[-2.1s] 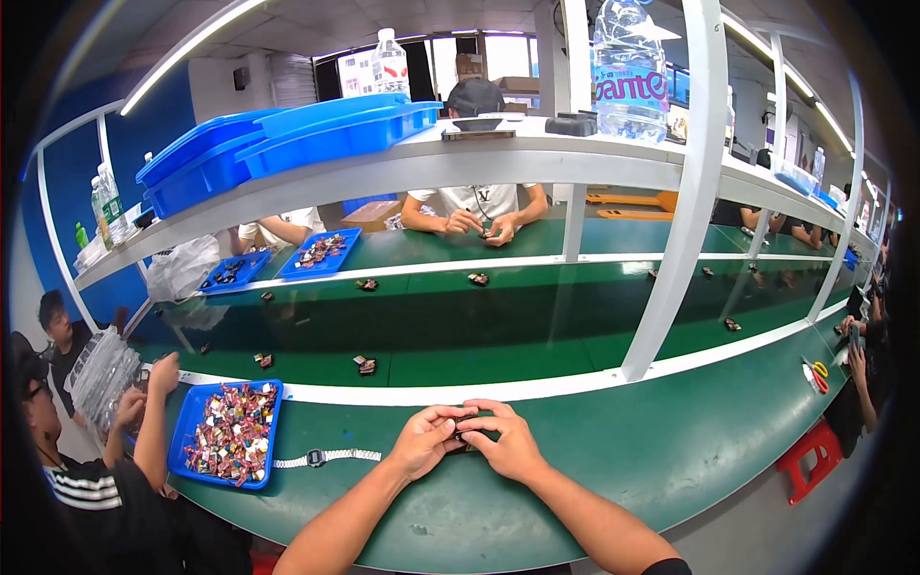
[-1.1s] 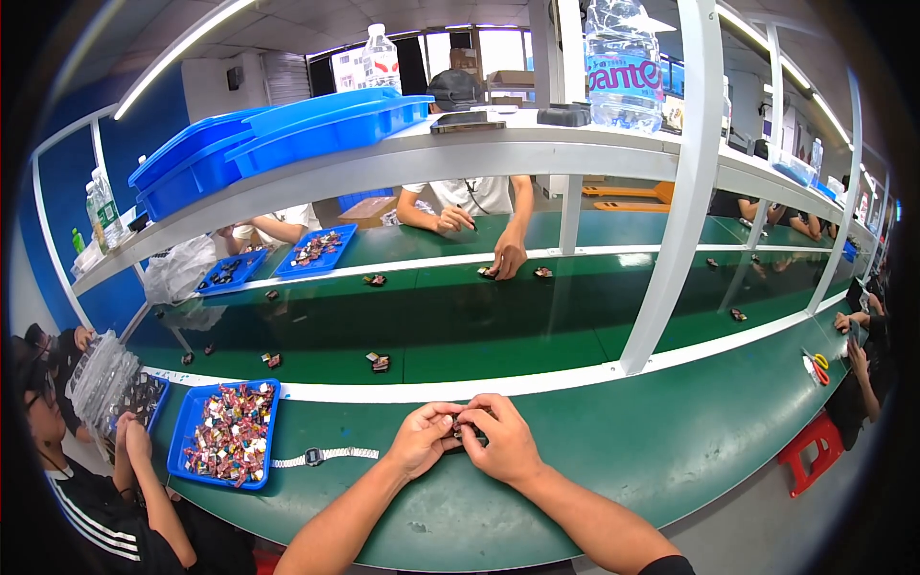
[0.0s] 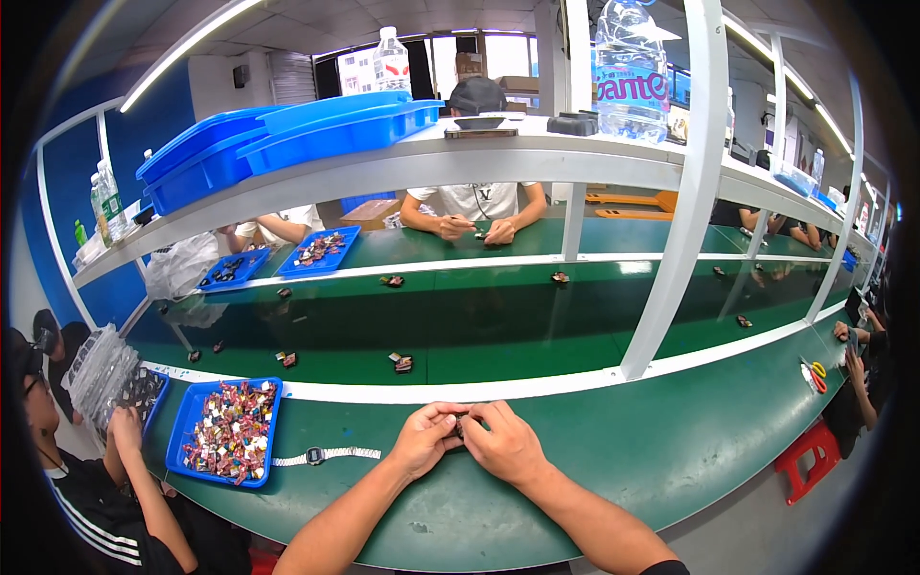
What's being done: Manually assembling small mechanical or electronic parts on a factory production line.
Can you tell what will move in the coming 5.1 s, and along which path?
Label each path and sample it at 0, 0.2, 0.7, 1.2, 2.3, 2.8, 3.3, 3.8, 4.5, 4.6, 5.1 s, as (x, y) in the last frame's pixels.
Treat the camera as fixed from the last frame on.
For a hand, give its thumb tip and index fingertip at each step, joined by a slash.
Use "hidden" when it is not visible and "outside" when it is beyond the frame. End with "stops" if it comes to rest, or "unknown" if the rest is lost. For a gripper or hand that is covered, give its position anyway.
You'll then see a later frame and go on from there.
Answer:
small black module with red circuit board: (459, 427) (459, 426) (461, 425) (463, 423) (645, 389) stops
small black module with red circuit board: (401, 364) (401, 364) (401, 364) (401, 364) (401, 364) (451, 363) (439, 427) (445, 424) (450, 432) (454, 429) (460, 435)
left hand: (451, 416)/(461, 409) (453, 416)/(463, 409) (451, 416)/(460, 409) (449, 417)/(458, 409) (451, 402)/(446, 394) (461, 372)/(440, 364) (454, 437)/(463, 411) (461, 426)/(474, 410) (463, 437)/(476, 414) (463, 434)/(476, 413) (461, 433)/(464, 426)
right hand: (469, 431)/(469, 426) (471, 430)/(472, 427) (468, 427)/(470, 422) (464, 429)/(468, 419) (594, 380)/(608, 362) (512, 397)/(516, 381) (479, 432)/(461, 420) (480, 447)/(469, 434) (474, 433)/(474, 431) (475, 434)/(475, 432) (475, 429)/(464, 431)

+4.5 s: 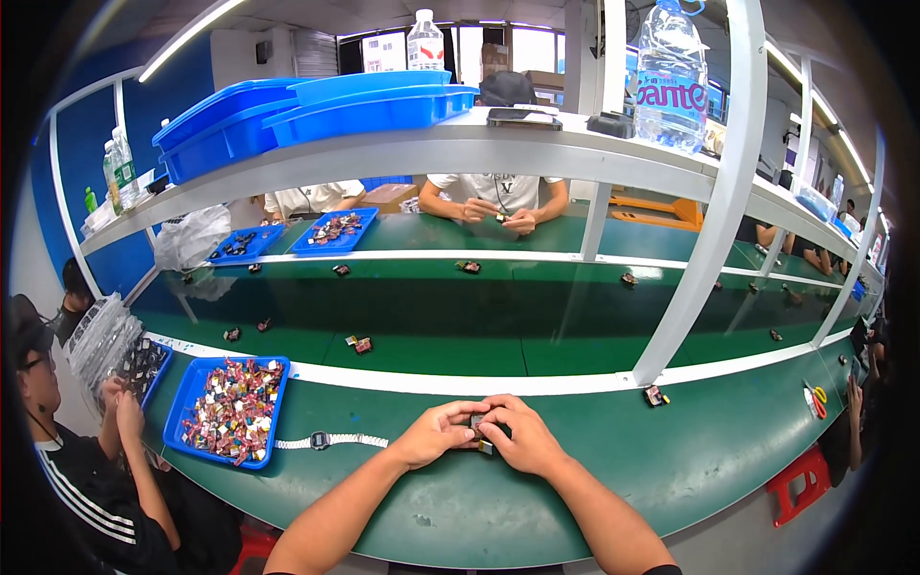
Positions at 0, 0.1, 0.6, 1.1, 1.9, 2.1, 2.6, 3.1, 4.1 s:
left hand: (474, 431)/(488, 408) (475, 428)/(488, 407) (473, 426)/(476, 420) (473, 425)/(480, 411) (468, 419)/(473, 409) (466, 419)/(470, 410) (460, 418)/(467, 412) (463, 413)/(471, 408) (465, 416)/(475, 411)

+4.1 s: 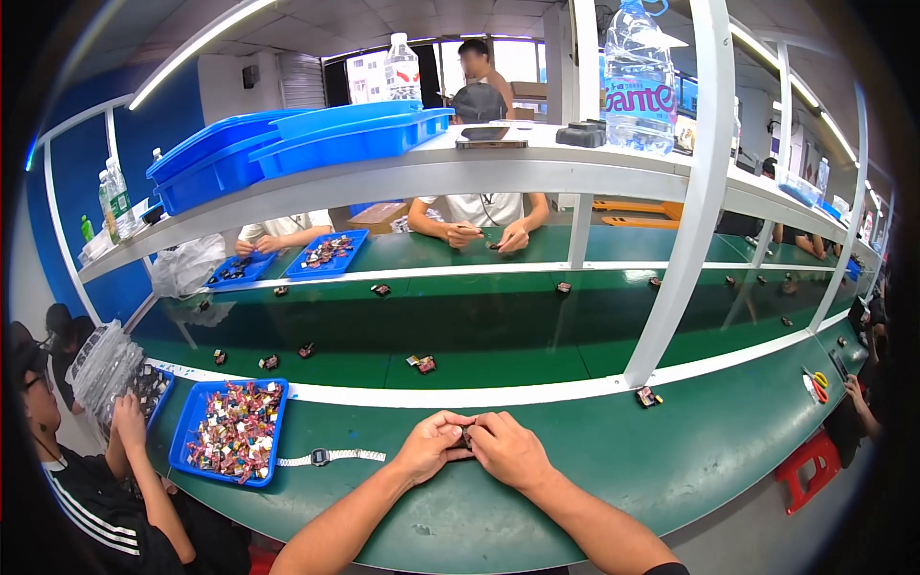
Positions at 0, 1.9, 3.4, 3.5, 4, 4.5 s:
small black module with red circuit board: (466, 437) hidden (570, 364) stops
small black module with red circuit board: (424, 364) (424, 364) (479, 395) (509, 453) (538, 425) (577, 495)
left hand: (458, 427)/(468, 422) (472, 425)/(475, 422) outside outside (178, 547)/(186, 557) outside
right hand: (475, 442)/(476, 435) (518, 359)/(529, 349) (510, 406)/(518, 381) (521, 444)/(530, 417) (559, 466)/(570, 435) (574, 472)/(588, 440)

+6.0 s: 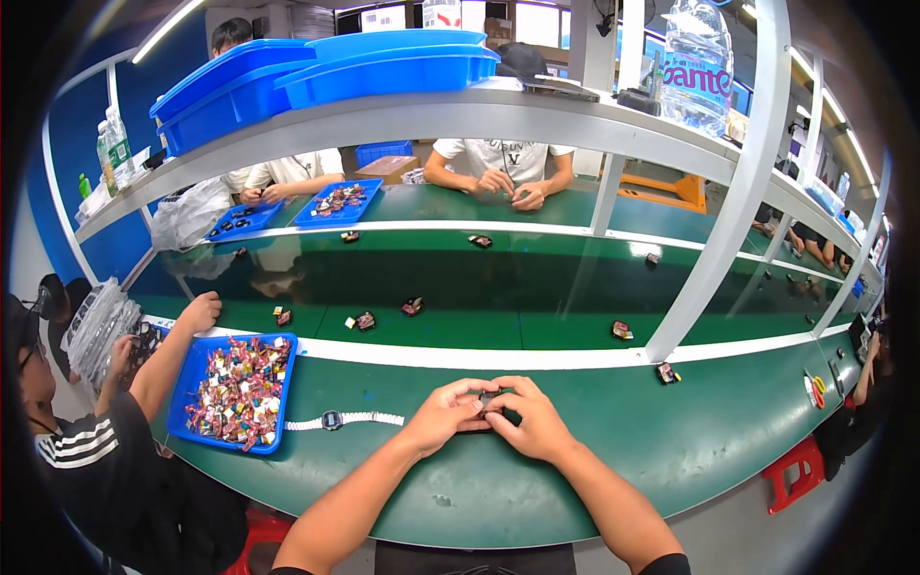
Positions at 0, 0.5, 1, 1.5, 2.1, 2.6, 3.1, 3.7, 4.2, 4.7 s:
small black module with red circuit board: (487, 405) (498, 403) (504, 400) (498, 399) (509, 400) (505, 398) (487, 405) (501, 408) (498, 422) (574, 336)
right hand: (492, 418)/(491, 409) (498, 419)/(494, 411) (495, 413)/(493, 403) (490, 419)/(482, 400) (498, 415)/(494, 401) (493, 414)/(488, 402) (499, 408)/(498, 399) (495, 410)/(498, 395) (491, 405)/(497, 395) (573, 323)/(582, 324)

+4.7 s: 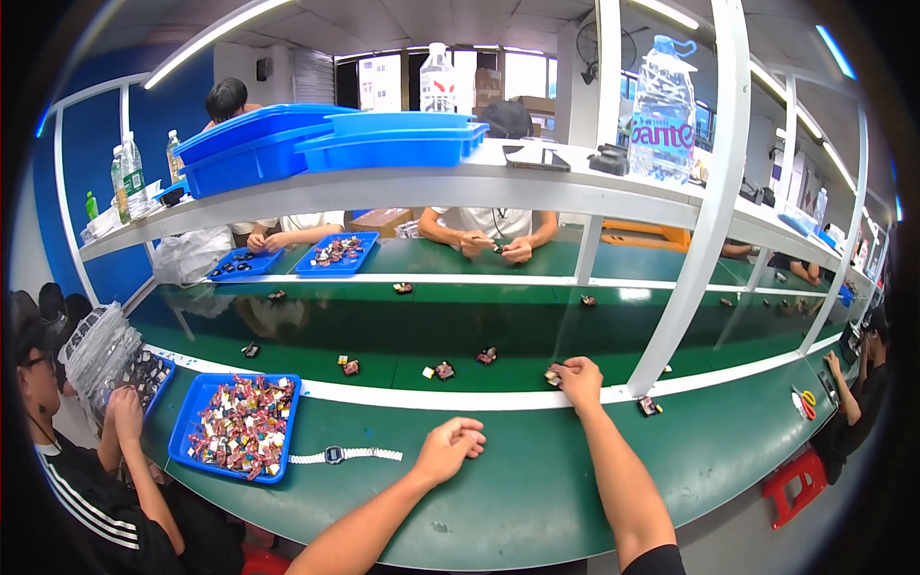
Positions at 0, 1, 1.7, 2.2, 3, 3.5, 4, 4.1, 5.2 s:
small black module with red circuit board: (555, 377) (615, 365) stops
small black module with red circuit board: (487, 355) (470, 442) (476, 439) (480, 444) (472, 445) (472, 442) (476, 443) (476, 444) (470, 439)
left hand: (473, 434)/(480, 429) (451, 415)/(473, 435) (469, 436)/(475, 430) (471, 436)/(479, 425) (464, 437)/(471, 433) (465, 437)/(471, 431) (469, 444)/(477, 429) (470, 444)/(477, 430) (458, 436)/(467, 427)
right hand: (554, 366)/(563, 367) (479, 460)/(472, 397) (493, 424)/(487, 418) (492, 432)/(490, 425) (484, 446)/(475, 433) (482, 454)/(480, 444) (482, 448)/(480, 440) (483, 449)/(480, 443) (473, 449)/(473, 442)

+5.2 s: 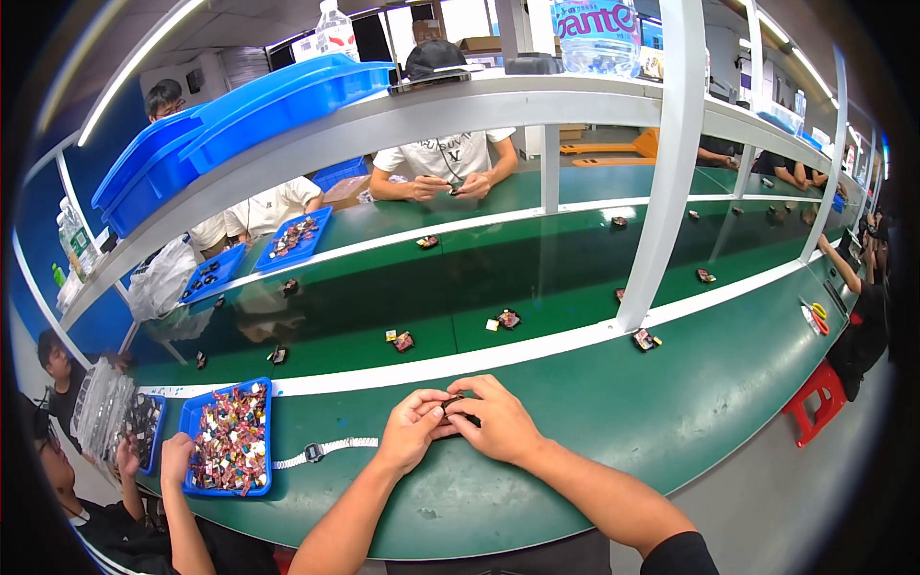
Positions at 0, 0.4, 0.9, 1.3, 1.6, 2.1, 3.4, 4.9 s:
small black module with red circuit board: (450, 410) (449, 411) (447, 411) (443, 413) (440, 414) (442, 418) (396, 344) (396, 344)
small black module with white connector: (507, 319) (507, 319) (507, 319) (507, 319) (507, 319) (507, 319) (521, 325) (415, 423)
left hand: (439, 407)/(448, 396) (442, 409)/(447, 401) (440, 407)/(444, 396) (440, 403)/(445, 394) (443, 405)/(448, 395) (446, 405)/(450, 396) (414, 359)/(416, 356) (453, 418)/(456, 394)
right hand: (455, 420)/(454, 413) (456, 421)/(449, 411) (456, 418)/(449, 409) (459, 413)/(451, 403) (459, 413)/(456, 406) (457, 409)/(456, 404) (524, 340)/(525, 303) (463, 411)/(460, 410)

